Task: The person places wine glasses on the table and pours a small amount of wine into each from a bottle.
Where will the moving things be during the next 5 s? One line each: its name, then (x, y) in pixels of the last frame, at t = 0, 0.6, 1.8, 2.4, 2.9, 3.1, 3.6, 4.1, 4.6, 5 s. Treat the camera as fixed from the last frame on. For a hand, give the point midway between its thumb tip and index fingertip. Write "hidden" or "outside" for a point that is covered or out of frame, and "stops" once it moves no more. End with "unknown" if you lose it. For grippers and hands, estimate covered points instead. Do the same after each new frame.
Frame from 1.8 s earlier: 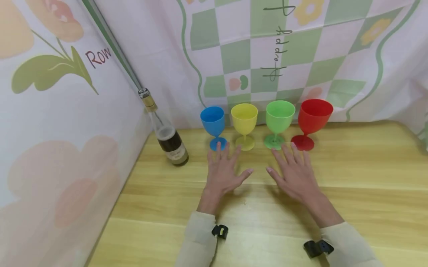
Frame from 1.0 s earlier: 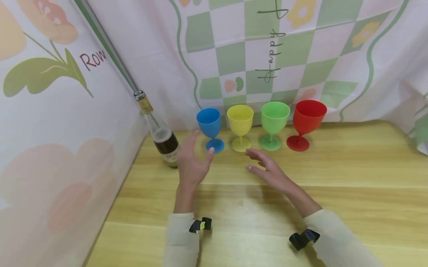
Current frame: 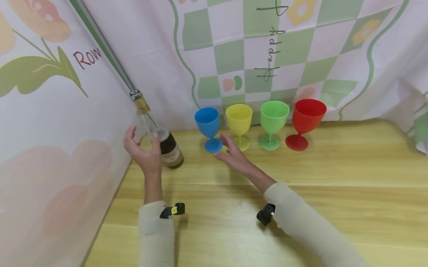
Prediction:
blue plastic wine glass: (209, 127) (209, 127) (209, 127) (209, 126) (209, 126) (208, 126) (206, 126) (206, 127) (208, 131) (212, 136)
left hand: (153, 130) (156, 125) (165, 118) (170, 130) (174, 134) (173, 134) (174, 134) (175, 136) stops
right hand: (227, 143) (226, 138) (217, 123) (216, 122) (216, 123) (215, 123) (214, 123) (213, 124) (215, 128) (219, 133)

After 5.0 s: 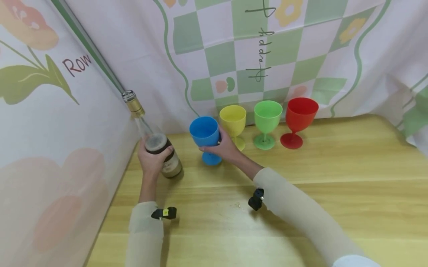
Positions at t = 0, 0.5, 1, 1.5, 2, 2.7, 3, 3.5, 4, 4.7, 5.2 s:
clear glass wine bottle: (156, 144) (161, 144) (166, 146) (172, 149) (172, 151) (174, 153) (174, 154) (177, 154) (178, 153) (187, 155) (192, 157)
blue plastic wine glass: (206, 138) (221, 143) (243, 146) (255, 149) (260, 153) stops
left hand: (171, 140) (176, 141) (184, 145) (190, 148) (189, 151) (191, 155) (192, 154) (194, 155) (193, 154) (199, 157) (203, 161)
right hand: (214, 135) (229, 139) (252, 142) (264, 144) (269, 149) (271, 151) unknown

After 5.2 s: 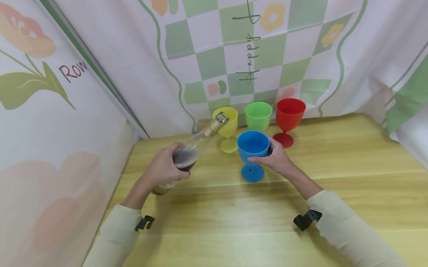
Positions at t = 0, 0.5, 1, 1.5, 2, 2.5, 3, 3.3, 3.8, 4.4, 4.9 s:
clear glass wine bottle: (185, 156) (188, 159) (191, 160) (193, 163) (195, 164) (195, 163) (195, 163) (194, 164) stops
left hand: (197, 160) (198, 162) (201, 164) (203, 166) (204, 165) (205, 167) (205, 167) (203, 167) stops

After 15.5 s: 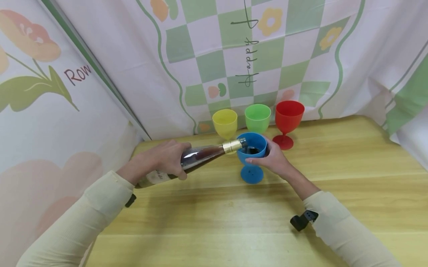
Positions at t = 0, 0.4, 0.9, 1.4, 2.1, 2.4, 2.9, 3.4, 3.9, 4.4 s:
left hand: (195, 167) (195, 167) (195, 167) (195, 167) (195, 167) (195, 166) (195, 166) (198, 167) (204, 167) (206, 162)

